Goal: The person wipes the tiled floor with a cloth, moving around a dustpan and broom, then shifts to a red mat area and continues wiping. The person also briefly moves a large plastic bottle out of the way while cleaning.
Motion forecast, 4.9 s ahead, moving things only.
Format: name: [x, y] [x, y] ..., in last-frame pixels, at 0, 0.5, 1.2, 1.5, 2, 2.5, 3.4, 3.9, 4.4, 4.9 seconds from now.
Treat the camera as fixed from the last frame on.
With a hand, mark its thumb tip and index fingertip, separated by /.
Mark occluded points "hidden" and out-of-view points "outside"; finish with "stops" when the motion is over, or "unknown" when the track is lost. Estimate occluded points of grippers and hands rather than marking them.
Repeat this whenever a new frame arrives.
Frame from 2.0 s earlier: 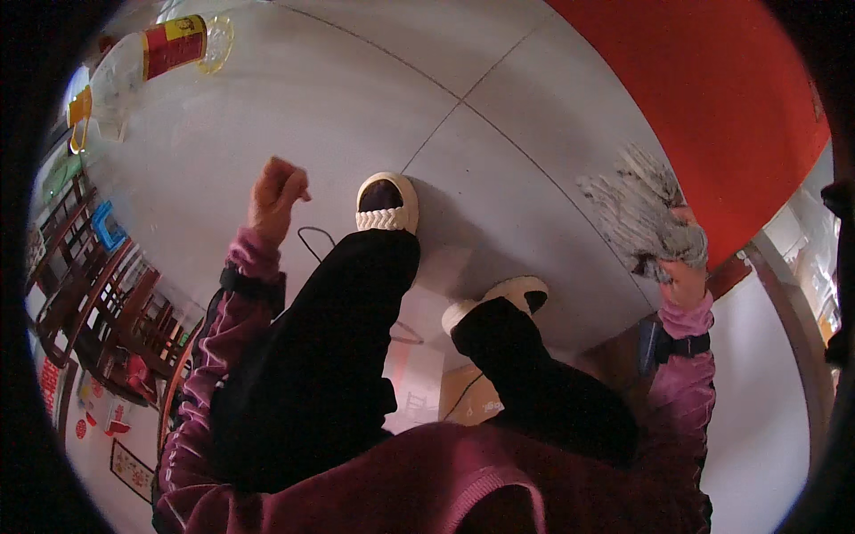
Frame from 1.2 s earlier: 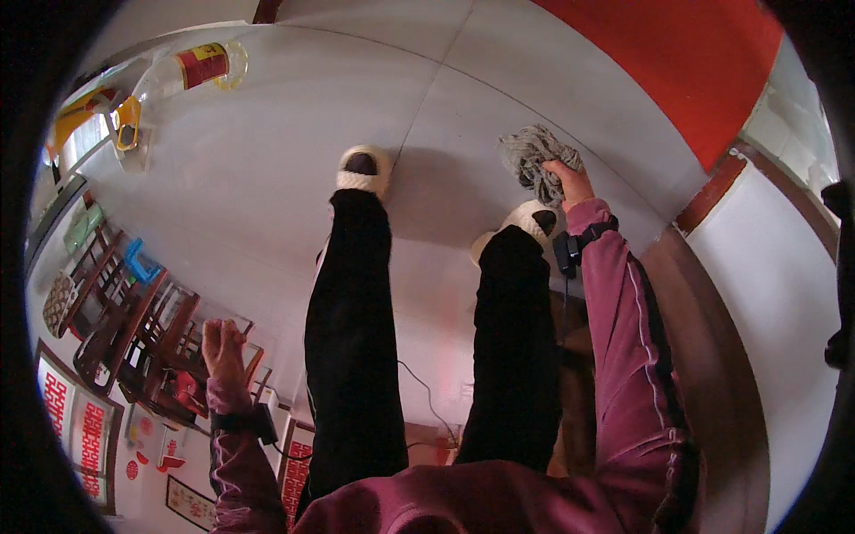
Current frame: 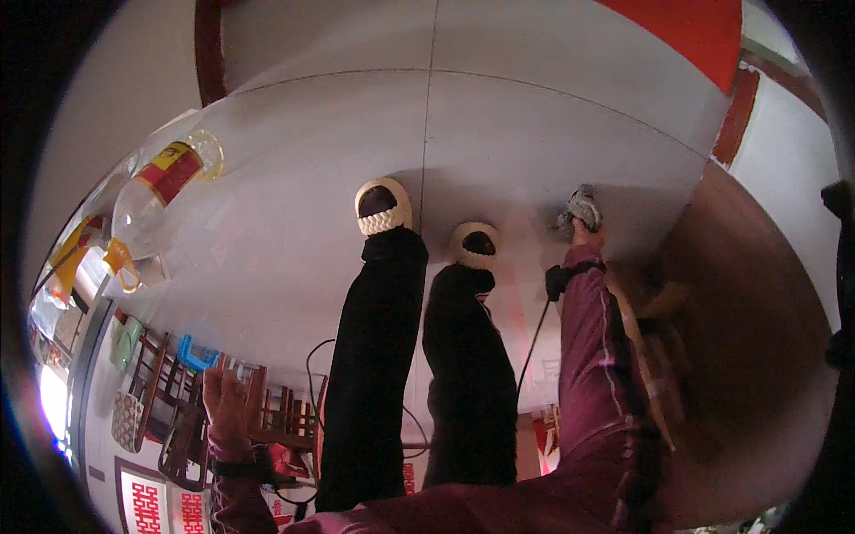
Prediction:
gray cleaning cloth: [581, 210] [475, 148] [553, 198] [461, 162] [535, 70] [433, 148] [533, 135] [503, 116] [528, 169] [514, 192]
left hand: [230, 376]/[228, 380] [235, 373]/[234, 380] [225, 371]/[225, 376] [244, 373]/[242, 379] [252, 377]/[249, 383] [248, 379]/[247, 385] [258, 373]/[256, 380] stops
right hand: [575, 213]/[596, 214] [479, 173]/[502, 156] [550, 199]/[561, 199] [476, 182]/[500, 176] [515, 94]/[533, 73] [447, 169]/[439, 139] [551, 130]/[557, 104] [495, 143]/[500, 116] [527, 187]/[527, 177] [505, 212]/[502, 207]

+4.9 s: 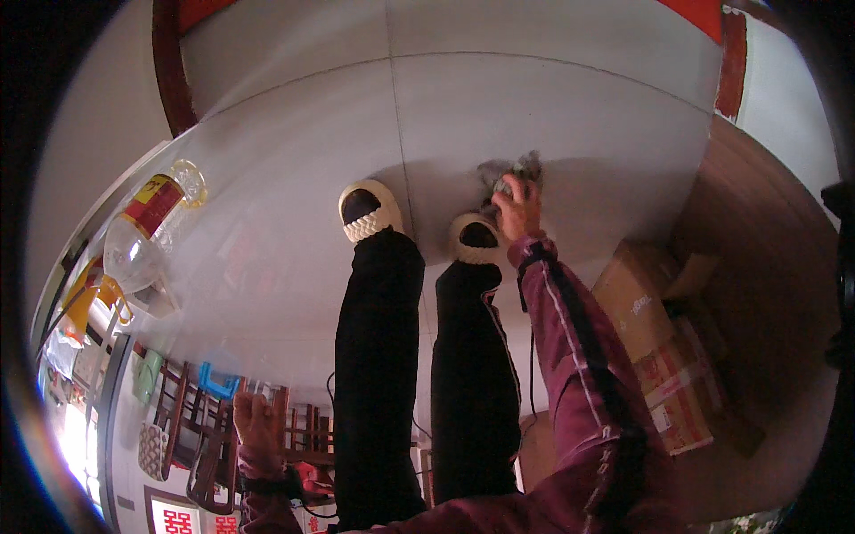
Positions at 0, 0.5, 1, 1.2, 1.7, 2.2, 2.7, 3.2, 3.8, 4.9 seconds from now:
gray cleaning cloth: [509, 179] [508, 186] [549, 132] [606, 154] [531, 113] [527, 85] [535, 135] [509, 189] [743, 164] hidden
left hand: [257, 398]/[256, 404] [255, 392]/[250, 399] [249, 390]/[246, 396] [247, 391]/[245, 397] [256, 389]/[253, 396] [259, 387]/[255, 390] [256, 386]/[254, 393] [247, 383]/[243, 388] [256, 410]/[251, 413] outside
right hand: [503, 202]/[499, 196] [491, 216]/[498, 209] [541, 142]/[548, 143] [618, 159]/[625, 155] [547, 103]/[555, 97] [522, 110]/[526, 85] [539, 172]/[535, 142] [513, 215]/[509, 189] [759, 187]/[740, 144] unknown

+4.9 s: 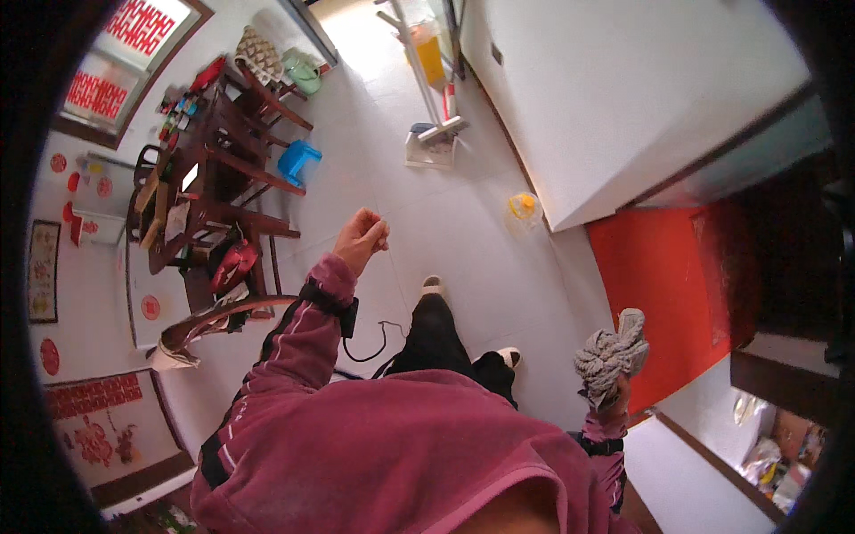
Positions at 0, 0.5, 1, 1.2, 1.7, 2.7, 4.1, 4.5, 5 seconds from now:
gray cleaning cloth: [611, 356] [568, 306] [507, 150] [505, 134] [441, 139] [415, 41] [363, 20] [376, 33] [377, 28]
left hand: [386, 222]/[380, 227] [367, 123]/[366, 126] [402, 92]/[412, 82] [410, 92]/[418, 84] [415, 93]/[420, 90] [395, 49]/[409, 50] [349, 8]/[356, 9] [368, 28]/[373, 29] [372, 13]/[375, 20]
right hand: [601, 383]/[613, 360] [571, 333]/[574, 300] [520, 152]/[512, 151] [512, 136]/[507, 138] [441, 139]/[444, 145] [413, 37]/[419, 40] [407, 2]/[403, 0] [412, 1]/[405, 0] outside

